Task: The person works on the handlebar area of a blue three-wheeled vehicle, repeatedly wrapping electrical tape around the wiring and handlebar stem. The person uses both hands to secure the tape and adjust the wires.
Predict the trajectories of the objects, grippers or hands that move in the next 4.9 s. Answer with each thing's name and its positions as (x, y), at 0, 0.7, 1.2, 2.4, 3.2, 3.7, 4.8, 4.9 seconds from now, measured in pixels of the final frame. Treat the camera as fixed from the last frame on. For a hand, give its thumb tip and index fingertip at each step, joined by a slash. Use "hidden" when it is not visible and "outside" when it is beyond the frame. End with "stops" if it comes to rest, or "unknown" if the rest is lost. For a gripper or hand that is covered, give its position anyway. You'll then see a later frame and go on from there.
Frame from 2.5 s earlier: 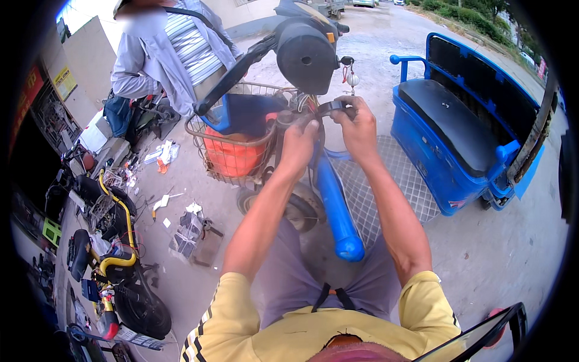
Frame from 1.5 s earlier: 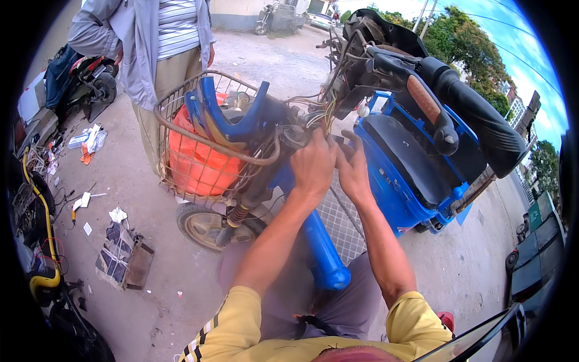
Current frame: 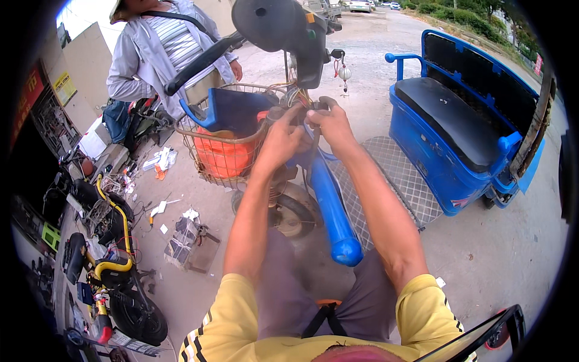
black electrical tape roll: (318, 108) (314, 105) (317, 104) (317, 113) (294, 120) (270, 101) (333, 101) (331, 105)
left hand: (304, 127)/(298, 107) (304, 121)/(296, 106) (305, 118)/(297, 109) (303, 125)/(303, 117) (306, 124)/(291, 119) (287, 121)/(271, 111) (304, 107)/(302, 116) (304, 108)/(301, 118)
right hand: (309, 112)/(322, 100) (307, 117)/(322, 93) (307, 115)/(325, 98) (316, 112)/(308, 112) (309, 121)/(305, 122) (304, 122)/(300, 122) (331, 105)/(330, 98) (327, 108)/(327, 102)

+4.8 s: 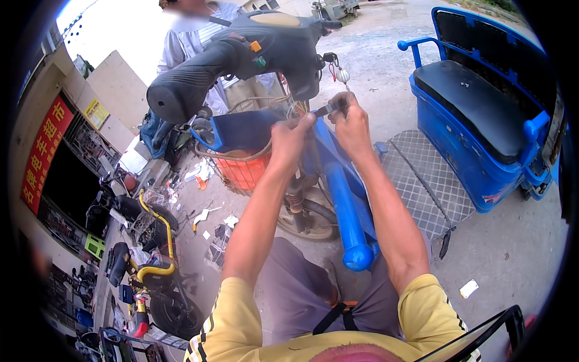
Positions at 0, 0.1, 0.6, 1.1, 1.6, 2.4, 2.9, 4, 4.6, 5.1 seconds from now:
black electrical tape roll: (337, 105) (337, 108) (322, 122) (311, 125) (305, 117) (294, 100) (331, 100) (318, 119) (305, 122) (289, 116)
left hand: (309, 116)/(311, 123) (309, 116)/(310, 125) (304, 117)/(302, 127) (306, 136)/(300, 118) (309, 133)/(295, 131) (297, 102)/(288, 100) (303, 120)/(305, 115) (299, 116)/(302, 122) (305, 130)/(297, 118) (315, 131)/(302, 127)
right hand: (336, 109)/(335, 102) (334, 113)/(333, 106) (323, 126)/(325, 122) (317, 130)/(312, 140) (318, 125)/(314, 121) (311, 116)/(312, 104) (327, 97)/(326, 91) (319, 118)/(320, 116) (313, 122)/(308, 137) (315, 122)/(313, 120)

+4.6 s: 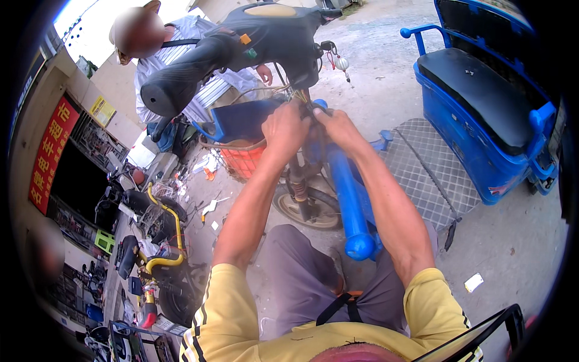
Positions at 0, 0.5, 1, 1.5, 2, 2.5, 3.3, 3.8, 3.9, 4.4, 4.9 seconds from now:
black electrical tape roll: (308, 110) (292, 105) (274, 99) (314, 88) (329, 85) (319, 97) (316, 113) (309, 105) (307, 104) (297, 93) (316, 87)
left hand: (308, 119)/(301, 106) (318, 119)/(305, 116) (280, 97)/(270, 96) (312, 98)/(302, 87) (309, 100)/(312, 103) (306, 102)/(308, 110) (302, 123)/(301, 110) (304, 116)/(291, 106) (301, 110)/(286, 100) (296, 98)/(286, 85) (299, 107)/(308, 108)
right hand: (316, 110)/(312, 125) (319, 110)/(317, 108) (311, 114)/(313, 114) (318, 95)/(321, 82) (325, 89)/(322, 85) (321, 103)/(326, 87) (319, 117)/(321, 103) (311, 112)/(309, 105) (311, 116)/(311, 109) (308, 112)/(309, 101) (316, 96)/(317, 82)

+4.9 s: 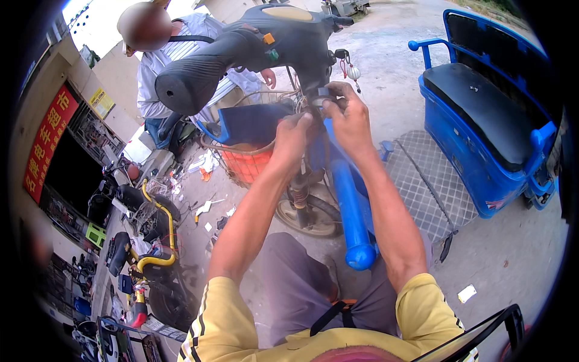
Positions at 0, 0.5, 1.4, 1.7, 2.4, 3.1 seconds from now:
black electrical tape roll: (326, 94) (333, 107) (330, 111) (324, 114) hidden hidden
left hand: (307, 114)/(315, 115) (315, 104)/(316, 119) (316, 127)/(316, 115) (308, 122)/(304, 118) (314, 123)/(309, 129) (321, 126)/(312, 131)
right hand: (326, 104)/(327, 90) (338, 111)/(339, 100) (330, 115)/(331, 121) (323, 117)/(323, 124) (322, 118)/(319, 117) (325, 115)/(322, 118)

